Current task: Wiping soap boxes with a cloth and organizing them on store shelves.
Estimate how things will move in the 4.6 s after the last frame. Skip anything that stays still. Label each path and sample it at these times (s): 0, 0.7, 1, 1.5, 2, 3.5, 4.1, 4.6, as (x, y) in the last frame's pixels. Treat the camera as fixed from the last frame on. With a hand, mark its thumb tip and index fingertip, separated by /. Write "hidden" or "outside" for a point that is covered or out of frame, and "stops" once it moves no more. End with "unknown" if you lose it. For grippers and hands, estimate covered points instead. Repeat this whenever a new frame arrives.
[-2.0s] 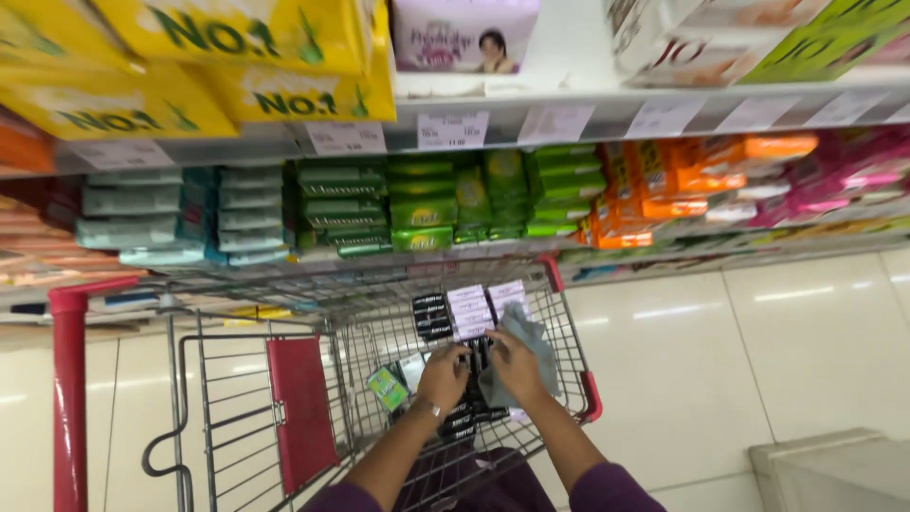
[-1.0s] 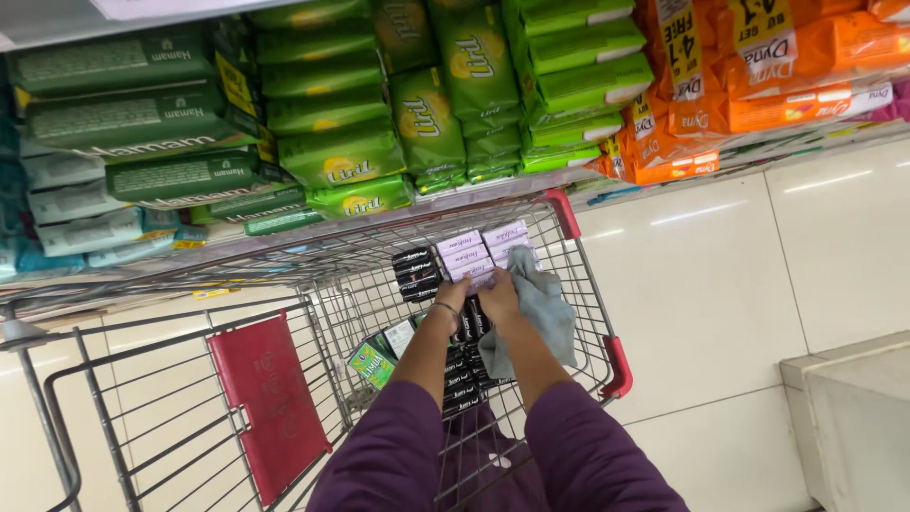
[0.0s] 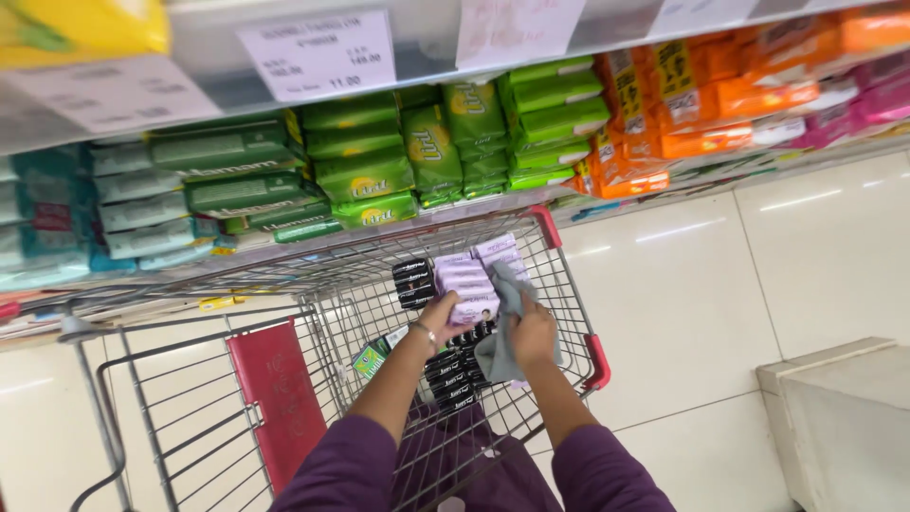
grey cloth: (503, 324) (468, 337) (484, 374) (473, 405) (479, 483) (397, 412) (434, 472) (411, 437)
lilac FreshGlow soap multipack: (468, 289) (417, 370) (402, 369) (391, 398) (412, 452) (352, 489) (337, 509) outside
left hand: (460, 297)/(462, 298) (404, 360)/(444, 338) (399, 367)/(431, 338) (382, 401)/(419, 347) (380, 394)/(433, 371) (309, 428)/(376, 406) (272, 471)/(363, 396) outside/(363, 453)
right hand: (513, 314)/(523, 289) (465, 420)/(458, 392) (429, 449)/(425, 434) (458, 435)/(466, 411) (478, 419)/(479, 369) (386, 484)/(378, 452) (394, 460)/(383, 421) outside/(383, 495)

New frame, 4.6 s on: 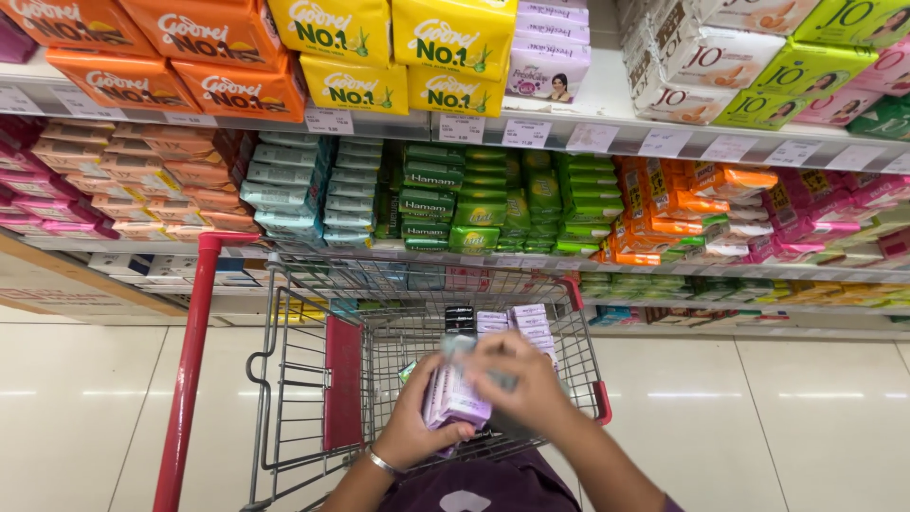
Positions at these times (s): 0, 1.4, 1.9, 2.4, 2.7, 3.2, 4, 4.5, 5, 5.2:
grey cloth: (472, 358) (434, 370) (439, 339) (430, 356) (420, 368) (437, 377) (460, 365) (451, 370) (489, 419) (473, 420)
lilac FreshGlow soap multipack: (455, 395) (418, 380) (421, 375) (417, 373) (417, 369) (419, 370) (426, 351) (432, 359) (432, 340) (412, 358)
left hand: (474, 435)/(449, 347) (394, 351)/(427, 350) (401, 344)/(434, 350) (394, 348)/(431, 349) (387, 346)/(430, 343) (383, 340)/(431, 334) (404, 343)/(438, 341) (415, 352)/(454, 354) (404, 371)/(431, 343) (367, 370)/(431, 336)
right hand: (475, 385)/(464, 360) (440, 408)/(427, 377) (436, 355)/(435, 325) (423, 390)/(420, 359) (425, 399)/(421, 373) (438, 403)/(429, 383) (458, 368)/(461, 346) (457, 383)/(456, 373) (494, 373)/(485, 357) (470, 415)/(465, 394)

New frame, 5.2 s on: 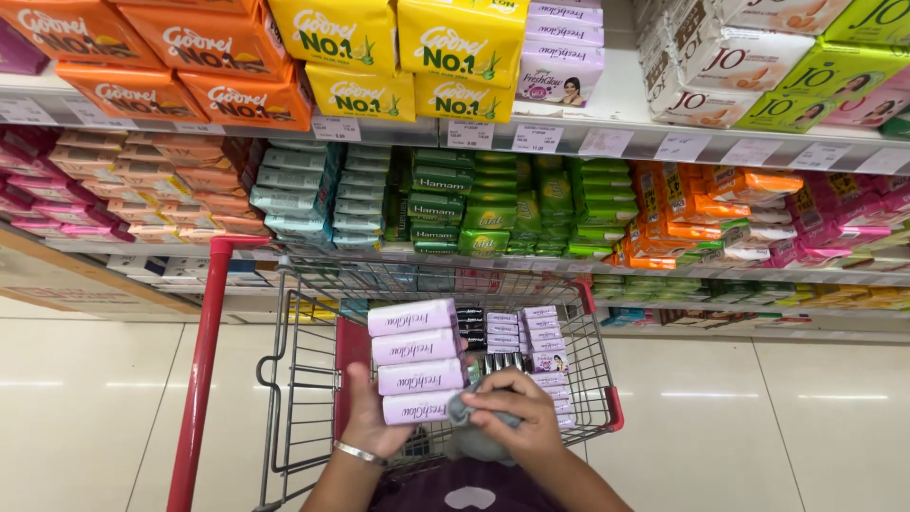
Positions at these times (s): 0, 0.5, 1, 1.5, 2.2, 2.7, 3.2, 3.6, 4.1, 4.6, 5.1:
grey cloth: (478, 424) (463, 415) (465, 403) (469, 399) (492, 429) (479, 350) (460, 372) (469, 393) (466, 413) (475, 422) (459, 401)
lilac FreshGlow soap multipack: (417, 361) (428, 371) (439, 404) (446, 416) (442, 387) (447, 398) (428, 385) (425, 378) (423, 372) (430, 366) (438, 376)
left hand: (370, 374)/(436, 339) (405, 363)/(435, 354) (419, 371)/(448, 370) (449, 443)/(448, 368) (413, 381)/(442, 326) (391, 360)/(456, 349) (366, 345)/(445, 338) (361, 345)/(435, 331) (372, 360)/(424, 339) (388, 340)/(436, 323) (406, 343)/(437, 329)
right hand: (475, 419)/(470, 398) (459, 439)/(454, 414) (462, 427)/(458, 411) (463, 410)/(450, 394) (475, 369)/(463, 358) (469, 351)/(466, 332) (454, 378)/(459, 374) (454, 398)/(451, 385) (461, 383)/(458, 363) (479, 365)/(471, 352) (455, 423)/(450, 399)

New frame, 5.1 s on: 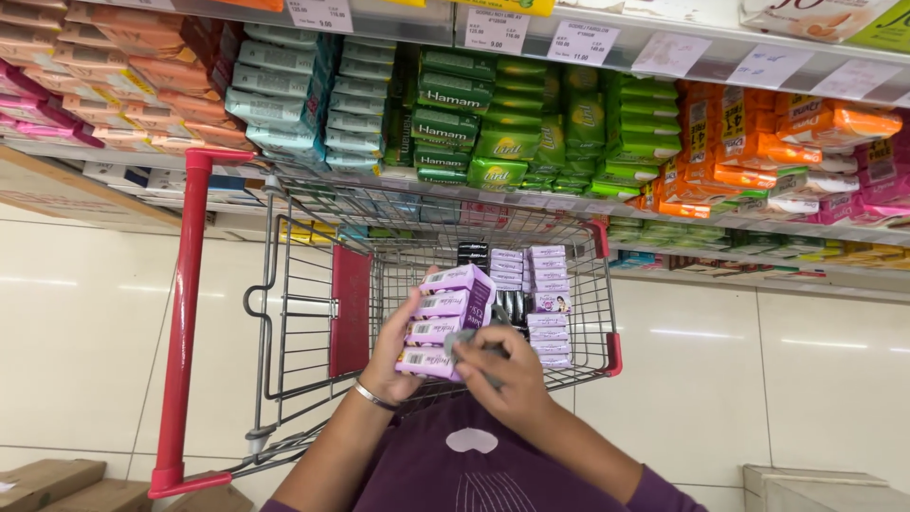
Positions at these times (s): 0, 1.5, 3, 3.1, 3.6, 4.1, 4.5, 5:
grey cloth: (466, 348) (489, 284) (526, 333) (526, 328) (551, 338) (527, 305) (535, 330) (639, 348)
lilac FreshGlow soap multipack: (445, 321) (457, 330) (438, 307) (440, 308) (423, 303) (432, 305) (470, 298) (568, 327)
left hand: (412, 285)/(447, 272) (422, 295)/(473, 299) (396, 286)/(440, 285) (401, 287)/(443, 283) (384, 280)/(427, 272) (403, 284)/(442, 286) (449, 271)/(479, 280) (568, 297)/(581, 314)
right hand: (461, 370)/(457, 346) (481, 294)/(480, 274) (443, 359)/(435, 328) (453, 346)/(444, 323) (449, 358)/(441, 328) (456, 327)/(453, 294) (527, 298)/(531, 280) (664, 329)/(675, 322)

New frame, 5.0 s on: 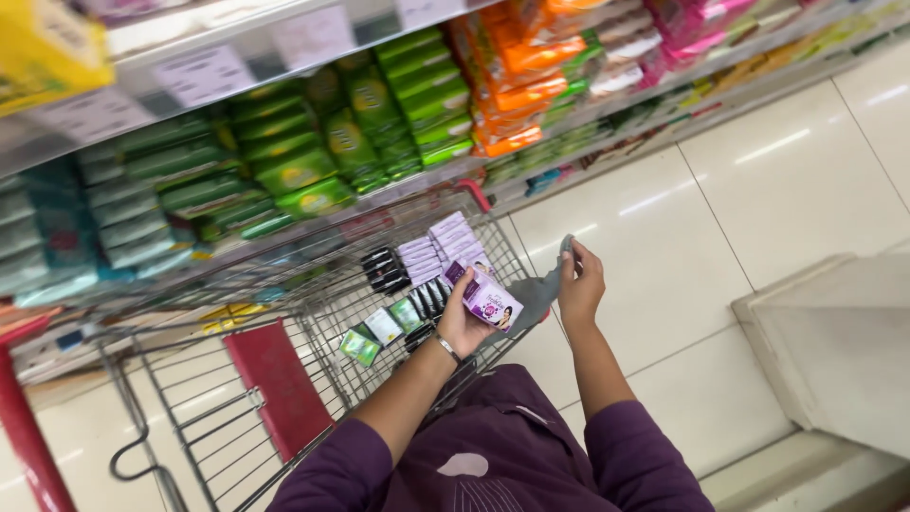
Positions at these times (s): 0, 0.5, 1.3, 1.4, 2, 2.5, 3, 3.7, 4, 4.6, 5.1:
lilac FreshGlow soap multipack: (483, 296) (503, 285) (326, 185) (301, 172) (288, 70) (280, 9) outside outside outside (149, 7) (149, 7)
left hand: (467, 271)/(491, 276) (471, 273)/(501, 275) (332, 246)/(277, 180) (337, 246)/(248, 162) (307, 104)/(271, 71) (283, 55)/(256, 17) (257, 30)/outside (270, 58)/(200, 1) (262, 70)/(204, 5) (322, 199)/(316, 150) (399, 298)/(405, 273)
right hand: (566, 252)/(573, 239) (505, 313)/(527, 271) (368, 259)/(385, 170) (356, 240)/(366, 152) (349, 99)/(336, 43) (348, 51)/outside (289, 47)/outside (279, 57)/outside (257, 41)/outside (323, 157)/(284, 84) (431, 265)/(423, 241)

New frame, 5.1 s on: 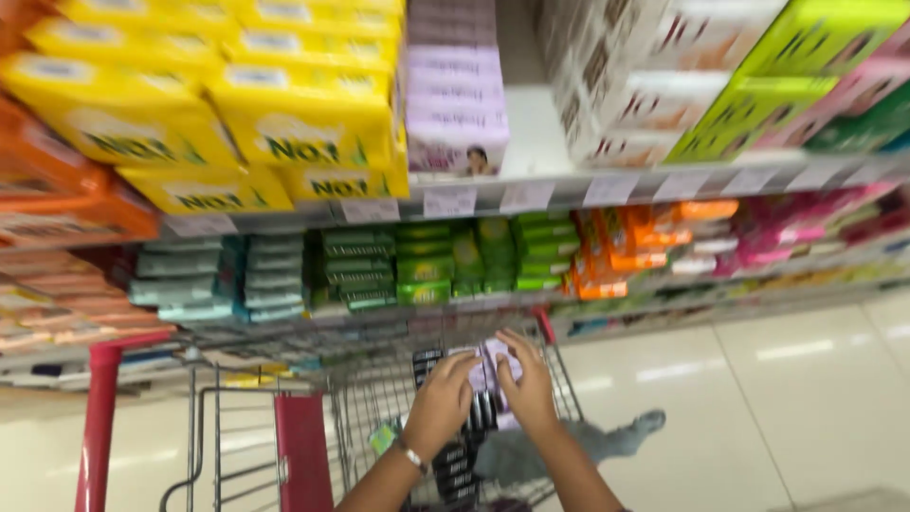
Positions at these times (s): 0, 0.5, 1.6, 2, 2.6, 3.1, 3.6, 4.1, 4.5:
grey cloth: (569, 445) (569, 445) (569, 445) (522, 438) (476, 408) (411, 446) (391, 477) (439, 462) (436, 495)
lilac FreshGlow soap multipack: hidden (507, 415) (482, 414) (463, 408) (430, 420) (387, 399) (401, 415) (398, 430) (393, 445)
left hand: (466, 382)/(478, 359) (474, 432)/(472, 418) (485, 423)/(467, 416) (447, 415)/(450, 413) (396, 427)/(425, 396) (352, 409)/(385, 388) (364, 417)/(395, 402) (376, 422)/(402, 403) (370, 435)/(403, 407)
right hand: (500, 359)/(499, 335) (518, 402)/(522, 384) (507, 401)/(504, 389) (561, 429)/(558, 391) (488, 441)/(477, 404) (406, 489)/(403, 446) (390, 508)/(383, 473) (422, 462)/(417, 431) (435, 452)/(432, 431)

